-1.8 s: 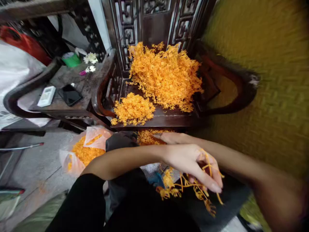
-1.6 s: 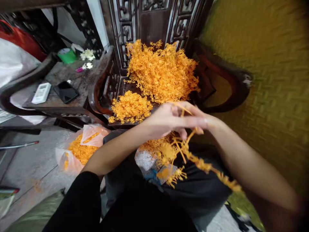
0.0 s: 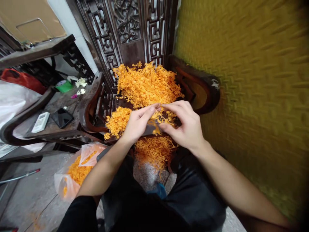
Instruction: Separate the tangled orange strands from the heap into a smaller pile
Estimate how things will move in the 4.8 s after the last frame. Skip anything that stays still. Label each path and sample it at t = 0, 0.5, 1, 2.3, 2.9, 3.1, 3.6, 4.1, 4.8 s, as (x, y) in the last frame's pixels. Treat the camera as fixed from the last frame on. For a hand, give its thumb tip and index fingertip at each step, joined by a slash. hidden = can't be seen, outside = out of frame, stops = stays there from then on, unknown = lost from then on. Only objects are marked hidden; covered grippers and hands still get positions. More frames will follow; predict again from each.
orange branching sprig: (162, 117) (167, 124) (162, 120) (151, 118) (156, 119) (153, 118) (158, 121) (156, 116) (149, 115)
handful of small orange florets: hidden hidden hidden hidden (181, 114) (190, 104) (175, 115) (174, 111) (176, 120)
left hand: (157, 107)/(162, 106) (165, 120)/(164, 106) (164, 121)/(160, 112) (154, 111)/(150, 103) (154, 120)/(153, 111) (154, 114)/(146, 107) (159, 118)/(150, 112) (155, 114)/(156, 111) (153, 108)/(144, 101)
right hand: (157, 125)/(158, 107) (167, 109)/(164, 103) (159, 117)/(162, 114) (154, 115)/(156, 113) (176, 112)/(179, 119) (198, 100)/(195, 103) (163, 109)/(168, 116) (165, 111)/(164, 109) (172, 110)/(171, 112)

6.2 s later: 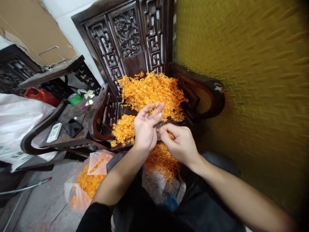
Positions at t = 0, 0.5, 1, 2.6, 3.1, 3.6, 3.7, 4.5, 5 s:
orange branching sprig: (158, 131) (171, 129) (180, 136) (161, 129) (147, 129) (154, 134) (156, 133) (158, 128) (160, 135)
handful of small orange florets: (171, 135) hidden hidden hidden (191, 122) (204, 117) (188, 127) (185, 129) (183, 130)
left hand: (160, 111)/(150, 104) (162, 155)/(163, 165) (160, 151)/(153, 152) (168, 129)/(162, 132) (149, 122)/(145, 128) (158, 133)/(150, 138) (159, 132)/(152, 139) (163, 130)/(157, 138) (168, 136)/(158, 143)
right hand: (159, 138)/(161, 148) (158, 132)/(155, 139) (159, 125)/(160, 130) unknown

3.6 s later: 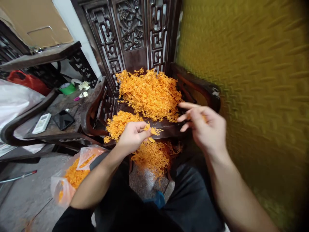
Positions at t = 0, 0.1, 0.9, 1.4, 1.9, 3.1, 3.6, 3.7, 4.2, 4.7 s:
orange branching sprig: (151, 132) (153, 131) (155, 126) (156, 134) (152, 131) (146, 133) (126, 116) (129, 120) (148, 128) (150, 125)
handful of small orange florets: (203, 118) (186, 127) (183, 129) (180, 130) (187, 126) hidden (168, 143) (162, 147) (162, 134) (162, 130)
left hand: (154, 131)/(146, 136) (156, 130)/(148, 137) (160, 128)/(153, 136) (164, 135)/(154, 141) (156, 117)/(152, 124) (151, 111)/(147, 117) (121, 90)/(123, 99) (122, 92)/(124, 101) (151, 113)/(145, 104) (153, 123)/(150, 121)
right hand: (195, 107)/(189, 113) (175, 120)/(168, 117) (156, 134)/(154, 125) (168, 127)/(159, 117) (179, 116)/(171, 116) unknown

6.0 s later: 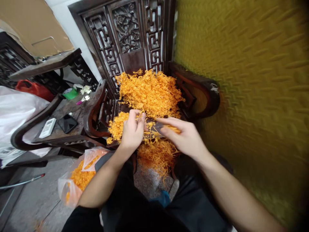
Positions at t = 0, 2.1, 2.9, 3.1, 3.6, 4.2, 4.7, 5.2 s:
orange branching sprig: (149, 129) (148, 123) (159, 116) (154, 121) (127, 110) (152, 121) (145, 126) (152, 119)
handful of small orange florets: (172, 130) (216, 100) (187, 122) (168, 129) (163, 140) (168, 126) (165, 131) (172, 124)
left hand: (145, 113)/(143, 116) (147, 124)/(142, 125) (156, 117)/(151, 115) (158, 117)/(151, 114) (141, 109)/(135, 108) (156, 120)/(152, 121) (154, 116)/(151, 117) (155, 118)/(153, 118)
right hand: (159, 127)/(157, 122) (203, 94)/(193, 102) (164, 120)/(165, 121) (155, 130)/(156, 122) (156, 134)/(159, 142) (155, 123)/(154, 119) (153, 133)/(154, 136) (158, 121)/(157, 119)

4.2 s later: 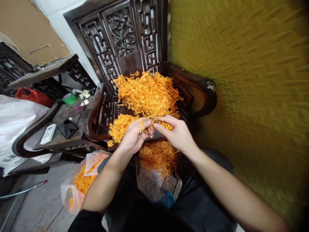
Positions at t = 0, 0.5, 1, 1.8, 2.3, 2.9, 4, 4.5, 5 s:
orange branching sprig: (151, 122) (143, 128) (150, 120) (150, 128) (168, 145) (166, 150) hidden hidden hidden
handful of small orange florets: (167, 126) (164, 132) (170, 124) (186, 123) (203, 117) (168, 120) hidden hidden hidden
left hand: (154, 122)/(151, 122) (152, 118)/(149, 118) (153, 119)/(151, 119) (151, 119)/(149, 122) (167, 137)/(166, 136) (163, 148)/(162, 145) (160, 171)/(164, 171) (161, 172)/(164, 171) unknown
right hand: (154, 124)/(153, 121) (152, 134)/(153, 138) (156, 122)/(155, 120) (166, 121)/(161, 117) (205, 105)/(198, 112) (156, 125)/(156, 118) (117, 125)/(112, 112) (134, 115)/(135, 115) (137, 113)/(137, 114)

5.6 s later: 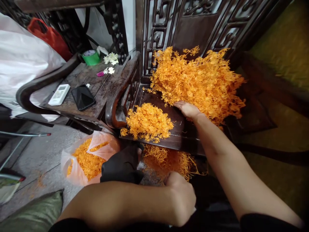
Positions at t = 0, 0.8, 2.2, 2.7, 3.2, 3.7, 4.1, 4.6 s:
orange branching sprig: hidden (180, 110) hidden (262, 184) (254, 167) (225, 170) (246, 165) (215, 165)
left hand: (181, 202)/(182, 202) (178, 207)/(176, 202) (193, 193)/(192, 189) (265, 131)/(223, 91) (281, 171)/(245, 164) (264, 132)/(233, 137) (274, 168)/(240, 169) (271, 133)/(217, 126)

